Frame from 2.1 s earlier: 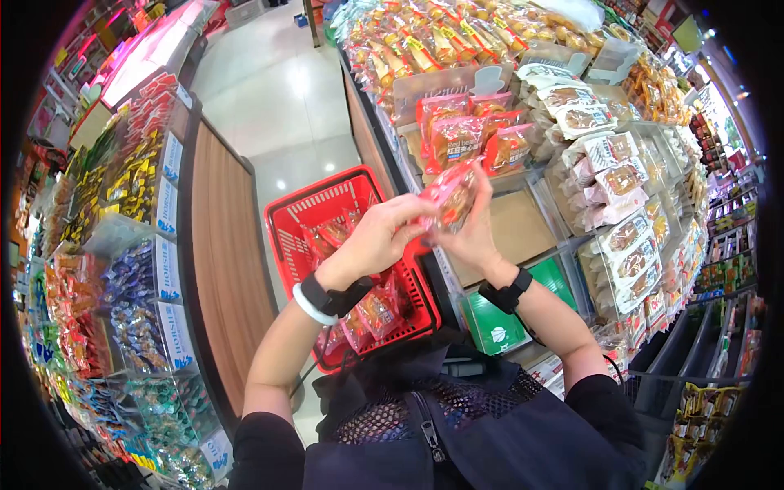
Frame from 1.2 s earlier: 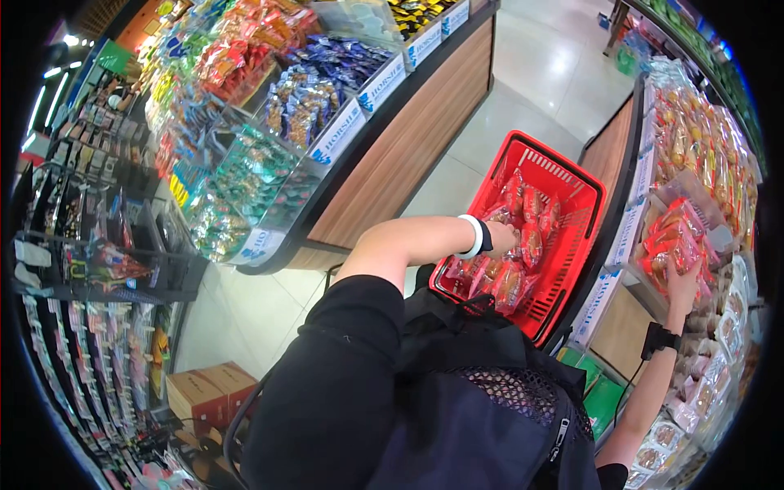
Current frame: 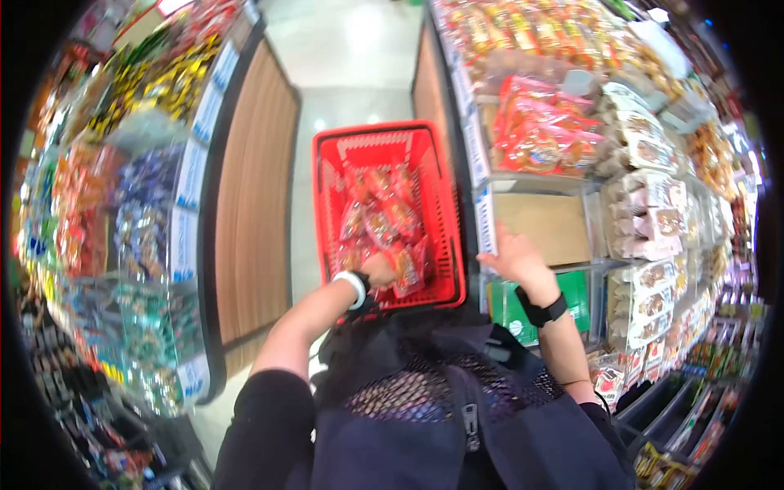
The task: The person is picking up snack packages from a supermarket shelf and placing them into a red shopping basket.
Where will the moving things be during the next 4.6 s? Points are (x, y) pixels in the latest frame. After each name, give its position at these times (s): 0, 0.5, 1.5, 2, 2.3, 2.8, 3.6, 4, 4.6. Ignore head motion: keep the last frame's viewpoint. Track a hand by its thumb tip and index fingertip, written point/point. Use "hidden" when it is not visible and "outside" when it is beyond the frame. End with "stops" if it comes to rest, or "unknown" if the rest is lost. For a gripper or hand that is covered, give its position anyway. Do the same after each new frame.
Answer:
red-pink wrapped bun packet: (399, 266) (452, 238) (575, 195) stops
red-pink wrapped bun packet: hidden hidden (376, 275) (376, 275) (381, 271) (429, 256) (593, 204) (579, 210) (578, 214)
left hand: (399, 269)/(395, 273) (443, 236)/(438, 244) (365, 270)/(354, 261) (371, 265)/(361, 264) (376, 264)/(360, 264) (420, 239)/(415, 234) (356, 250)/(345, 227) (360, 260)/(343, 241) (356, 247)/(350, 231)
right hand: (483, 255)/(500, 220) (444, 284)/(478, 199) (559, 204)/(607, 196) (546, 205)/(580, 184) (504, 230)/(540, 186) (439, 289)/(458, 206) (579, 204)/(620, 198) (556, 222)/(600, 209) (552, 230)/(596, 211)

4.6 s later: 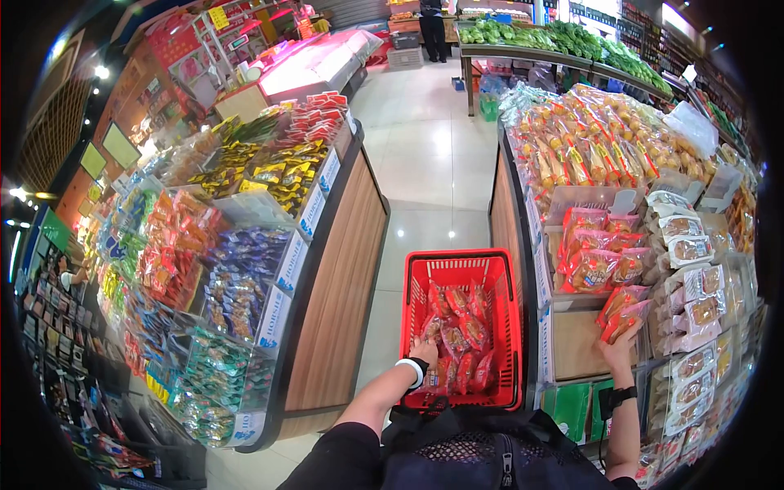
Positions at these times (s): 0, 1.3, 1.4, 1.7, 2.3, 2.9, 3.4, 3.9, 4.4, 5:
red-pink wrapped bun packet: (429, 376) (516, 339) (530, 361) (566, 353) (626, 342) stops
red-pink wrapped bun packet: hidden hidden hidden hidden hidden (447, 372) (447, 372) (448, 370) (441, 369) (500, 366)
left hand: (431, 353)/(427, 339) (493, 335)/(498, 331) (521, 348)/(525, 345) (552, 345)/(565, 312) (493, 349)/(502, 335) (441, 365)/(437, 360) (448, 396)/(453, 383) (451, 373)/(450, 370) (446, 362)/(445, 361) (491, 369)/(502, 363)
right hand: (602, 340)/(640, 317) (545, 363)/(587, 317) (531, 376)/(574, 318) (579, 360)/(609, 331) (637, 338)/(660, 343) (561, 376)/(601, 348) (544, 396)/(564, 356) (546, 399)/(563, 356) (548, 397)/(563, 357) (500, 393)/(535, 327)

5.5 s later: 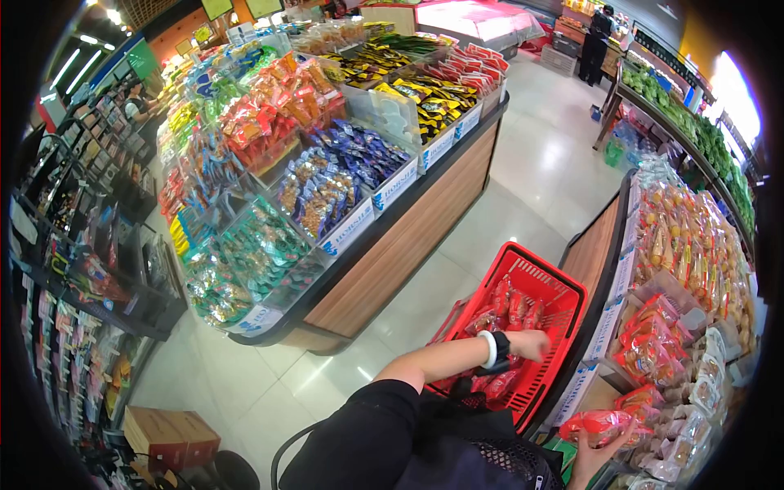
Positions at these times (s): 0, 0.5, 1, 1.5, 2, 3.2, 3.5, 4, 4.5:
red-pink wrapped bun packet: (598, 428) (595, 470) (592, 489) (600, 470) stops
red-pink wrapped bun packet: hidden hidden (462, 362) (466, 355) (478, 356) (560, 388) (580, 411) (596, 489) (581, 489)
left hand: (537, 362)/(543, 354) (465, 369)/(466, 367) (466, 365)/(471, 358) (471, 361)/(474, 358) (478, 363)/(476, 357) (554, 386)/(563, 361) (567, 424)/(583, 403) (582, 419)/(593, 409) (634, 434)/(659, 428)
right hand: (587, 430)/(634, 414) (591, 467)/(633, 458) (592, 488)/(614, 488) (589, 474)/(627, 478) (588, 467)/(618, 480) (578, 391)/(585, 387) (552, 433)/(609, 407) (591, 483)/(616, 488) (580, 475)/outside

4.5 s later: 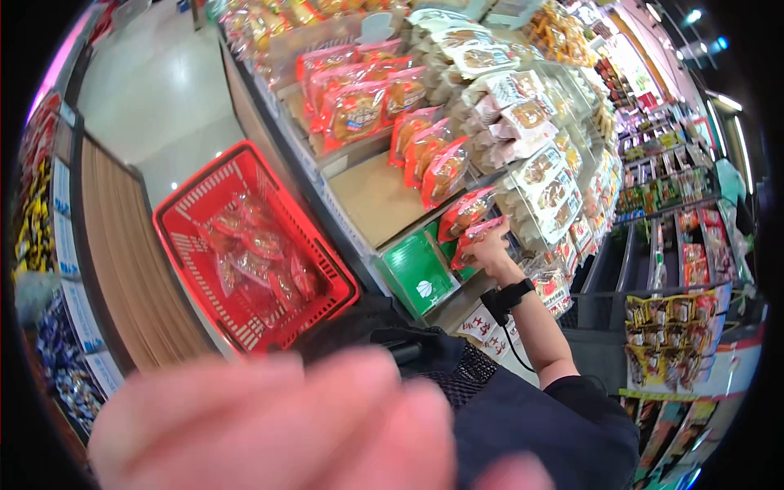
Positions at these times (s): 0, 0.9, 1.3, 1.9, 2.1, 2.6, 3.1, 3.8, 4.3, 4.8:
red-pink wrapped bun packet: (284, 289) (282, 287) (285, 299) (272, 272) (281, 251) (389, 259) (454, 275) (491, 260) (490, 260) (493, 255)
red-pink wrapped bun packet: (303, 274) (303, 274) (303, 274) (303, 274) (303, 274) (303, 274) (303, 274) (303, 274) (294, 281) (289, 285)
left hand: (338, 375)/(373, 334) (282, 300)/(281, 274) (286, 315)/(300, 300) (276, 284)/(277, 280) (277, 269)/(276, 265) (325, 261)/(347, 262) (374, 286)/(393, 242) (286, 278)/(285, 260) (296, 311)/(296, 302) (286, 288)/(285, 285)
right hand: (456, 241)/(503, 217) (435, 250)/(461, 201) (440, 273)/(462, 229) (416, 273)/(429, 235) (371, 289)/(369, 241) (388, 310)/(441, 207) (447, 283)/(467, 235) (487, 279)/(508, 235) (493, 278)/(510, 238) (471, 266)/(484, 233)

